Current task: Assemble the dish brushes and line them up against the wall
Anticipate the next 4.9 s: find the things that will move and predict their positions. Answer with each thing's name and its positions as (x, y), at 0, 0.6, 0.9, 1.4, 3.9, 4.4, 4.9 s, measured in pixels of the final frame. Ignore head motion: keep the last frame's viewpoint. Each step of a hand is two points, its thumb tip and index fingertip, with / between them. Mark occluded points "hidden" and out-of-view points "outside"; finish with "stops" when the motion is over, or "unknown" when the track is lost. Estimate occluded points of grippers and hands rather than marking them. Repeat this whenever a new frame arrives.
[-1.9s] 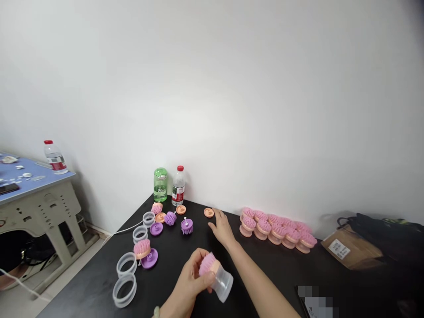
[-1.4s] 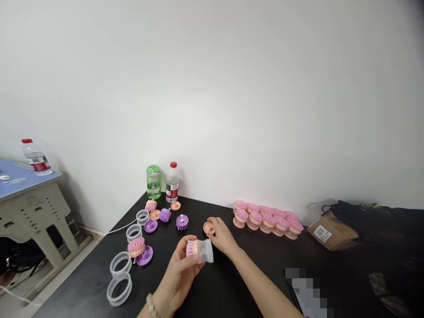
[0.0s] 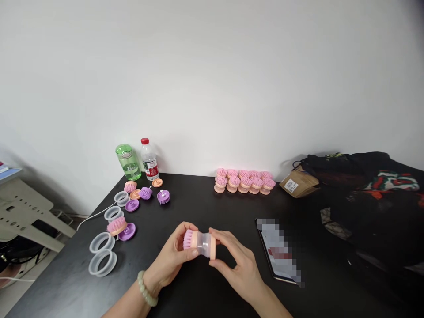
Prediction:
pink brush head with clear body: (197, 242) (196, 244) (196, 248) (201, 257) (207, 175) stops
orange round cap: (213, 246) (211, 249) (210, 251) (219, 254) (207, 181) stops
pink brush head: (117, 226) (117, 226) (117, 226) (117, 226) hidden (117, 229) (188, 256)
left hand: (200, 251)/(198, 234) (199, 246)/(195, 245) (199, 240)/(195, 248) (205, 266)/(211, 257) (160, 186)/(158, 179) (123, 235)/(119, 223) (189, 267)/(191, 247)
right hand: (210, 257)/(211, 232) (211, 261)/(212, 234) (212, 261)/(210, 237) (215, 238)/(210, 258) unknown

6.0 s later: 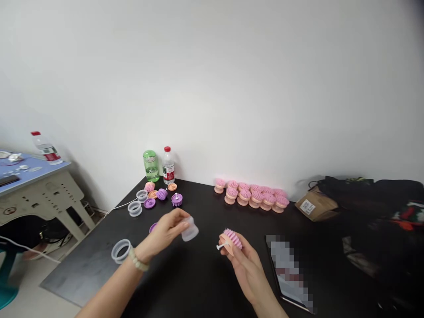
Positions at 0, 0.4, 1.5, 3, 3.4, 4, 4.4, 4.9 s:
pink brush head: (231, 240) (234, 238) (228, 247) (228, 247) (229, 247) (228, 259) (222, 243) (226, 253)
clear plastic brush body: (189, 230) (215, 244) (213, 241) (214, 241) (215, 242) (220, 252) (209, 242) (216, 249)
left hand: (190, 221)/(190, 220) (222, 252)/(213, 240) (219, 250)/(218, 235) (220, 257)/(217, 228) (219, 257)/(219, 234) (215, 254)/(222, 261) (212, 248)/(214, 240) (213, 253)/(221, 260)
right hand: (234, 242)/(225, 233) (230, 243)/(233, 229) (222, 256)/(227, 235) (222, 253)/(223, 240) (224, 251)/(226, 238) (224, 243)/(222, 247) (226, 248)/(223, 231) (220, 246)/(219, 250)

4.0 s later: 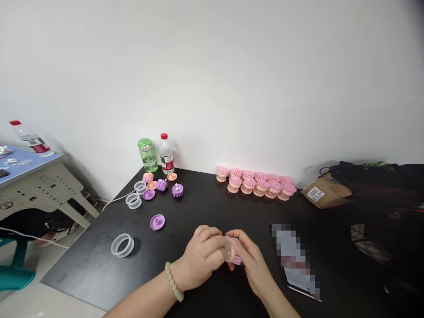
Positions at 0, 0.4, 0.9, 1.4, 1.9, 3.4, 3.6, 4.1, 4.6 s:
pink brush head: (235, 254) (229, 238) (232, 249) (201, 236) (198, 236) (189, 227) (192, 230) stops
clear plastic brush body: (227, 248) (214, 237) (222, 245) hidden hidden (201, 233) (206, 238) (204, 236) (203, 236)
orange round cap: (172, 177) (172, 177) (172, 177) (172, 177) (172, 177) (214, 239) (215, 243) (211, 239) (209, 239)
left hand: (221, 250)/(229, 256) (217, 242)/(219, 234) (218, 248)/(227, 255) (193, 244)/(206, 231) (190, 245)/(200, 229) (204, 240)/(196, 224) (208, 246)/(198, 228) (206, 243)/(197, 229) (206, 243)/(196, 233)
right hand: (230, 237)/(227, 239) (233, 244)/(228, 224) (227, 241)/(224, 244) (196, 196)/(199, 191) (174, 179)/(175, 174) (209, 249)/(209, 228) (212, 252)/(206, 226) (206, 248)/(208, 227) (206, 248)/(210, 228)

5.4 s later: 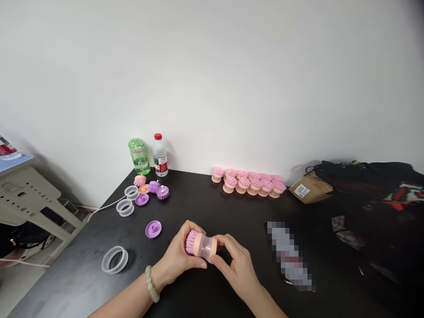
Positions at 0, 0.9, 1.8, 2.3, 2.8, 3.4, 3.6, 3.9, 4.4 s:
pink brush head: (193, 243) (196, 240) (205, 212) (219, 180) stops
clear plastic brush body: (206, 247) (208, 243) (212, 217) hidden hidden hidden hidden hidden hidden
orange round cap: (213, 249) (217, 244) (214, 218) (216, 201) (217, 187) stops
clear plastic brush body: (131, 193) (131, 193) (131, 193) (131, 193) (131, 193) (160, 207) (180, 209) (185, 208) (185, 208)
clear plastic brush body: (125, 208) (125, 208) (125, 208) (125, 208) (125, 208) (161, 221) (175, 225) (183, 226) (183, 226)
purple round cap: (142, 200) (142, 200) (142, 200) (142, 200) (154, 206) (170, 213) (190, 220) (195, 220) (195, 220)
left hand: (210, 270)/(201, 237) (206, 251)/(204, 237) (208, 218)/(208, 205) (223, 184)/(218, 175) (159, 192)/(156, 184) (160, 225)/(166, 203) (175, 230)/(182, 204) (152, 218)/(157, 203) (150, 185)/(148, 178)
right hand: (211, 253)/(212, 245) (217, 249)/(216, 237) (225, 249)/(224, 231) unknown

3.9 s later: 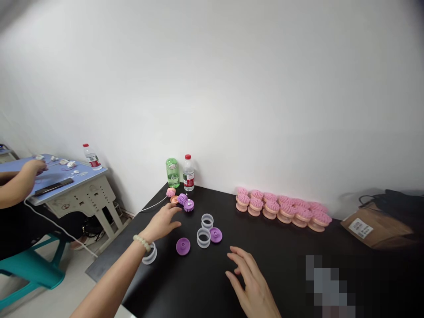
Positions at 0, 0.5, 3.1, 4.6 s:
purple brush head: (189, 205) (189, 205) (189, 210) (241, 248)
orange round cap: (175, 200) hidden (242, 248) hidden
pink brush head: (171, 192) (171, 190) (193, 196) (193, 196)
left hand: (179, 223)/(184, 211) (179, 195)/(178, 189) (193, 211)/(191, 201) (245, 260)/(238, 238)
right hand: (232, 268)/(226, 256) (233, 266)/(227, 256) (246, 244)/(242, 242) (256, 250)/(241, 235)

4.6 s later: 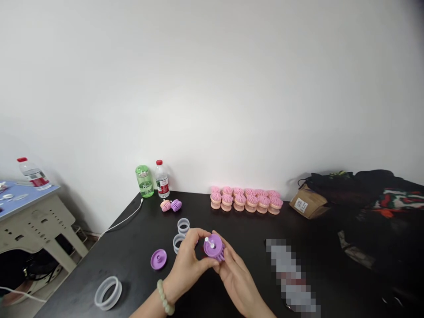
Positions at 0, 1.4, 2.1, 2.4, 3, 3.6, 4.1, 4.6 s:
purple brush head: (214, 247) (216, 255) (216, 267) (217, 269) (219, 251) (211, 253) (193, 233) (193, 237)
clear plastic brush body: (184, 226) (201, 258) (202, 263) (204, 268) (202, 254) (199, 254) (201, 245) (204, 245)
left hand: (218, 259)/(211, 238) (218, 274)/(212, 244) (202, 257)/(209, 262) (199, 243)/(208, 263) unknown
right hand: (226, 246)/(214, 234) (218, 265)/(215, 241) (222, 273)/(213, 257) (214, 275)/(210, 256) (211, 264)/(218, 246) (219, 262)/(222, 231) (222, 268)/(211, 247) (219, 256)/(219, 238)

